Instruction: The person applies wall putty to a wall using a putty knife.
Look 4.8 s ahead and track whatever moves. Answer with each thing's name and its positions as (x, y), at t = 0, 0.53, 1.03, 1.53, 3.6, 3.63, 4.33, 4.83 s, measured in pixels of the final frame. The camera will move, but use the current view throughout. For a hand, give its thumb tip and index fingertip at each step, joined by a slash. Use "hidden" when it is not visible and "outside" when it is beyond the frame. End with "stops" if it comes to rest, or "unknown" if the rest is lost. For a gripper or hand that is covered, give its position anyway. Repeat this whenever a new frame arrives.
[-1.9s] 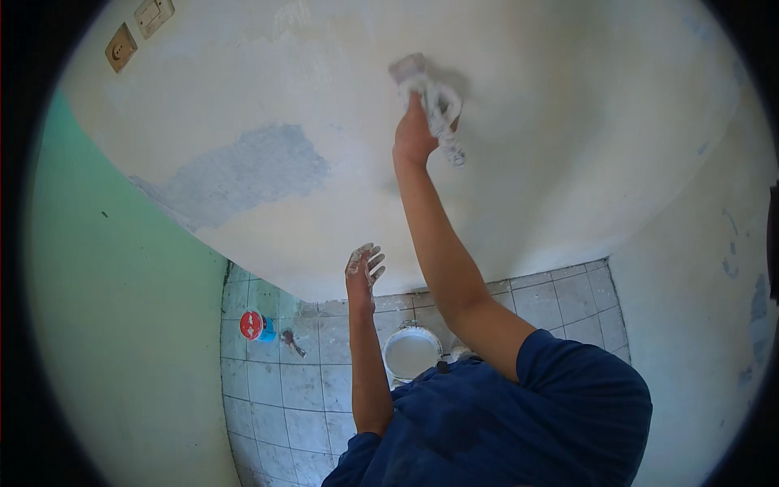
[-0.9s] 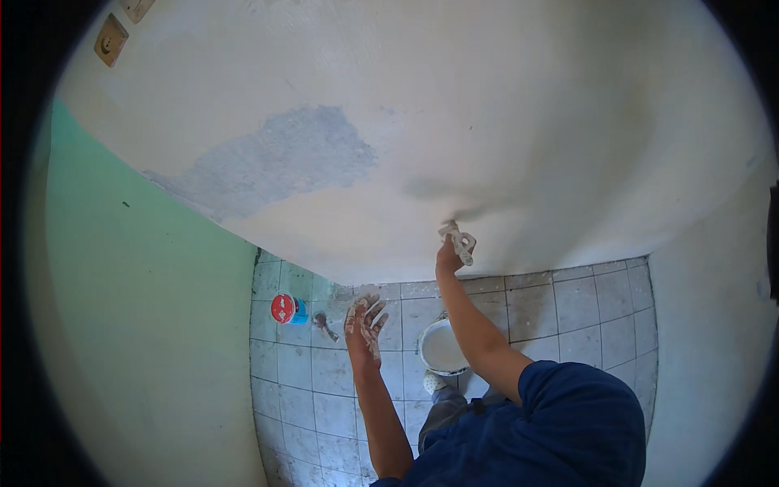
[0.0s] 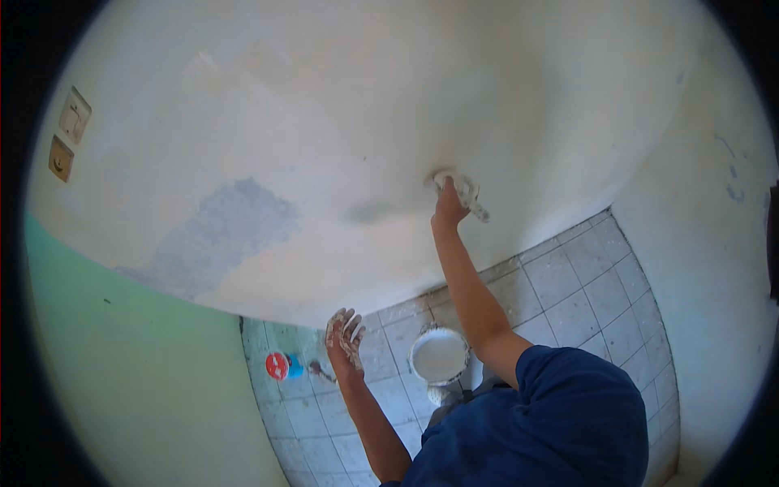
wide paint-covered brush: (460, 191) (492, 219) (508, 9) (543, 53) (244, 16) (250, 36) (267, 124) (410, 207)
left hand: (340, 319)/(345, 308) (401, 254)/(404, 242) (409, 245)/(410, 233) (391, 247)/(392, 235) (349, 287)/(352, 273) (349, 288)/(352, 275) (330, 306)/(333, 291) (350, 342)/(351, 331)
right hand: (451, 180)/(463, 176) (487, 209)/(492, 210) outside (522, 52)/(530, 38) (254, 30)/(228, 33) (259, 41)/(231, 42) (270, 128)/(255, 133) (399, 221)/(395, 201)

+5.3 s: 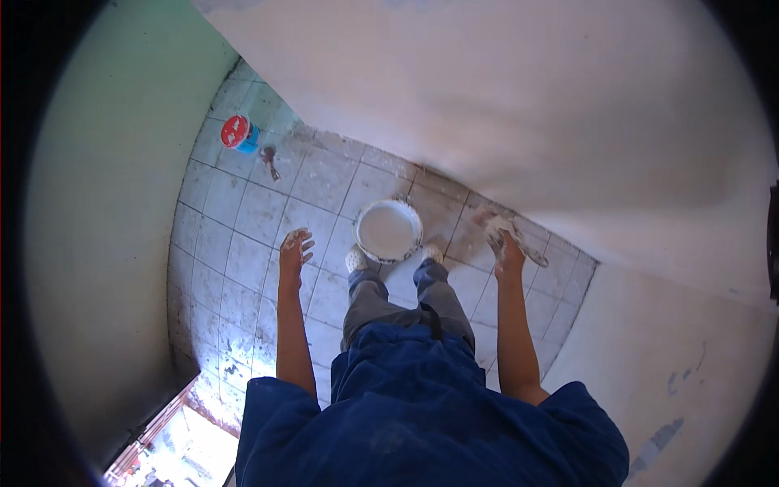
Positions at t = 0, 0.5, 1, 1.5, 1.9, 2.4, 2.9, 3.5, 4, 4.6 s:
wide paint-covered brush: (508, 235) (439, 238) (399, 237) (411, 242) (419, 239) (457, 199) (542, 141) (500, 143) (462, 165) (439, 155)
left hand: (303, 233)/(306, 229) (373, 249)/(368, 245) (377, 254)/(375, 248) (373, 255)/(369, 248) (382, 236)/(381, 232) (408, 214)/(407, 209) (407, 198)/(407, 192) (402, 188)/(403, 181) (389, 183)/(390, 178) unknown
right hand: (504, 229)/(509, 222) (427, 239)/(433, 232) (394, 240)/(396, 233) (404, 241)/(410, 236) (415, 238)/(420, 233) (460, 193)/(466, 194) (548, 138)/(558, 137) (506, 138)/(515, 138) (465, 157)/(470, 159) (440, 145)/(447, 150)

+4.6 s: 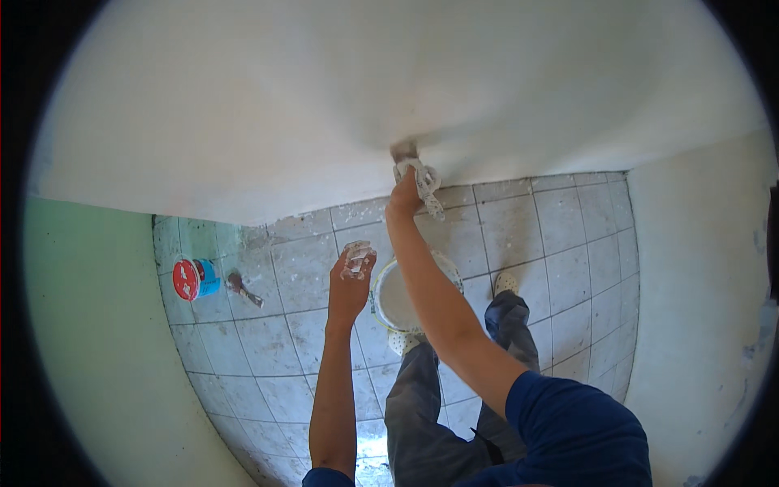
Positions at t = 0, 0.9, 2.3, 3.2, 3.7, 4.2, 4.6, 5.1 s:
wide paint-covered brush: (417, 175) (433, 216) (475, 246) (582, 127) (494, 164) (481, 174) (498, 144) (431, 187)
right hand: (410, 162)/(423, 162) (423, 215)/(434, 205) (471, 242)/(474, 234) (580, 127)/(586, 121) (490, 156)/(500, 153) (474, 165)/(484, 163) (499, 137)/(503, 131) (427, 181)/(437, 180)

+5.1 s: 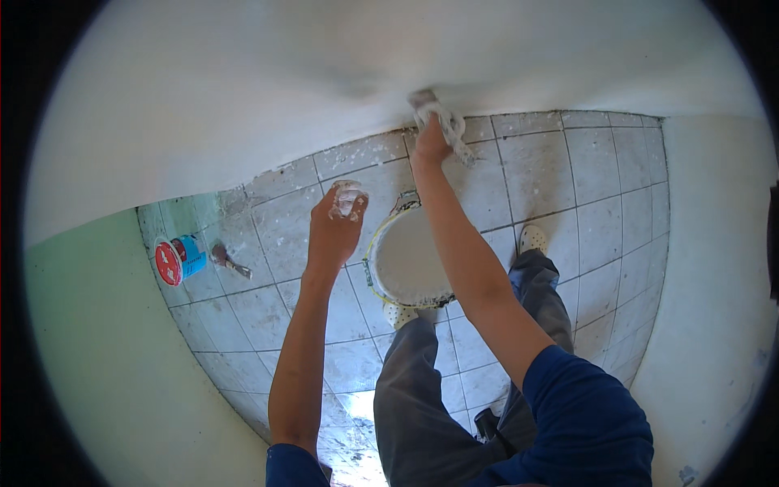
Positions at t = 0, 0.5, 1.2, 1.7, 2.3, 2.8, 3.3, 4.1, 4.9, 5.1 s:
wide paint-covered brush: (441, 122) (410, 100) (359, 69) (460, 242) (435, 253) (456, 247) (537, 208) hidden hidden hidden
left hand: (366, 196)/(358, 189) (328, 183)/(320, 176) (313, 230)/(306, 221) (402, 275)/(396, 267) (430, 283)/(422, 281) (414, 291)/(401, 286) (455, 261)/(432, 245) (735, 117)/(710, 81) unknown
right hand: (435, 113)/(449, 112) (402, 86)/(419, 79) (347, 51)/(376, 39) (448, 239)/(455, 225) (435, 259)/(430, 246) (451, 248)/(454, 233) (541, 208)/(533, 194) unknown

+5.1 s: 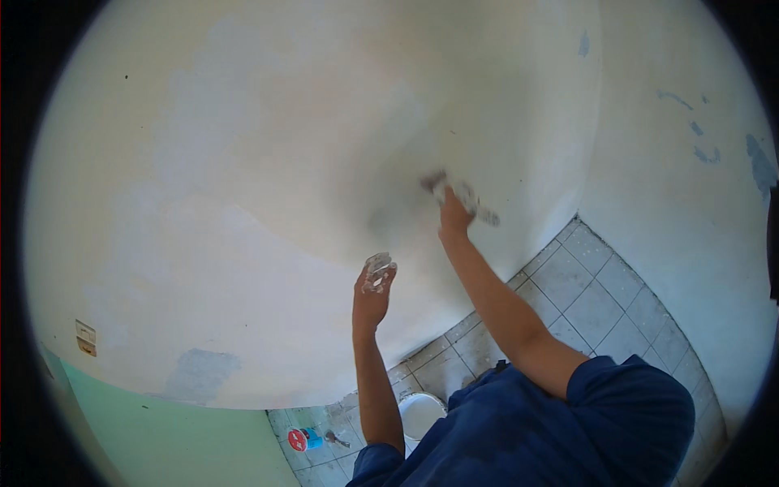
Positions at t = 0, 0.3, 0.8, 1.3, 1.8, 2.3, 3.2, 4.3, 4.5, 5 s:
wide paint-covered brush: (458, 196) (464, 151) (489, 229) (460, 62) (466, 122) (468, 246) (442, 193) (330, 210) (441, 283) (555, 300)
left hand: (393, 268)/(387, 260) (387, 277)/(382, 270) (407, 272)/(400, 265) (415, 266)/(409, 261) (419, 265)/(411, 259) (397, 278)/(388, 271) (380, 290)/(371, 285) (367, 317)/(361, 311) (356, 346)/(351, 341) (402, 383)/(397, 376)
right hand: (446, 186)/(461, 179) (456, 135)/(463, 130) (482, 209)/(487, 204) (442, 66)/(454, 55) (463, 106)/(469, 101) (461, 223)/(461, 216) (413, 191)/(423, 183) (316, 211)/(324, 195) (429, 277)/(439, 268) (554, 289)/(552, 285)

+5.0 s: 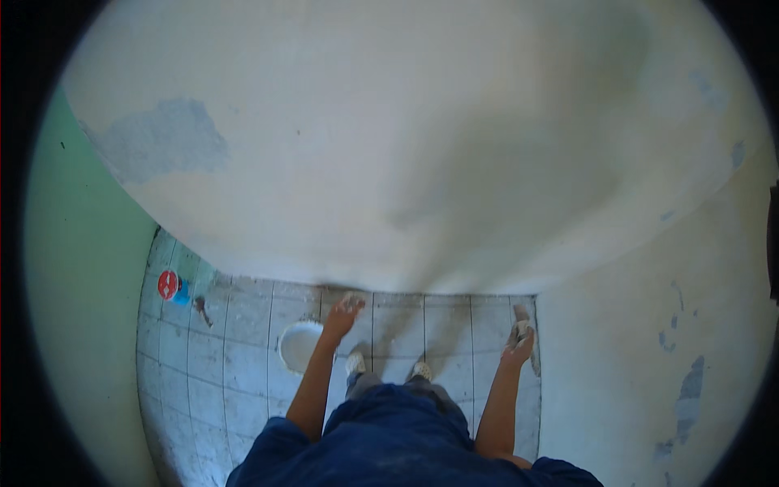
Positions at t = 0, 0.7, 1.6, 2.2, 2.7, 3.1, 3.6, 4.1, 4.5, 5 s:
wide paint-covered brush: (526, 335) (569, 331) (502, 315) (429, 329) (366, 323) (333, 341) (326, 340) (333, 335) (325, 333) (323, 308)
left hand: (361, 309)/(358, 299) (354, 379)/(350, 366) (292, 463)/(285, 454) (297, 415)/(295, 409) (312, 412)/(310, 409) (332, 380)/(324, 379) (335, 378)/(326, 375) (324, 376)/(320, 375) (325, 383)/(321, 381) (282, 383)/(280, 380)
right hand: (533, 327)/(530, 323) (576, 322)/(569, 317) (505, 303)/(497, 300) (426, 320)/(424, 315) (356, 325)/(359, 319) (329, 346)/(328, 339) (325, 347)/(323, 341) (327, 334)/(328, 330) (323, 330)/(323, 328) (327, 306)/(324, 301)

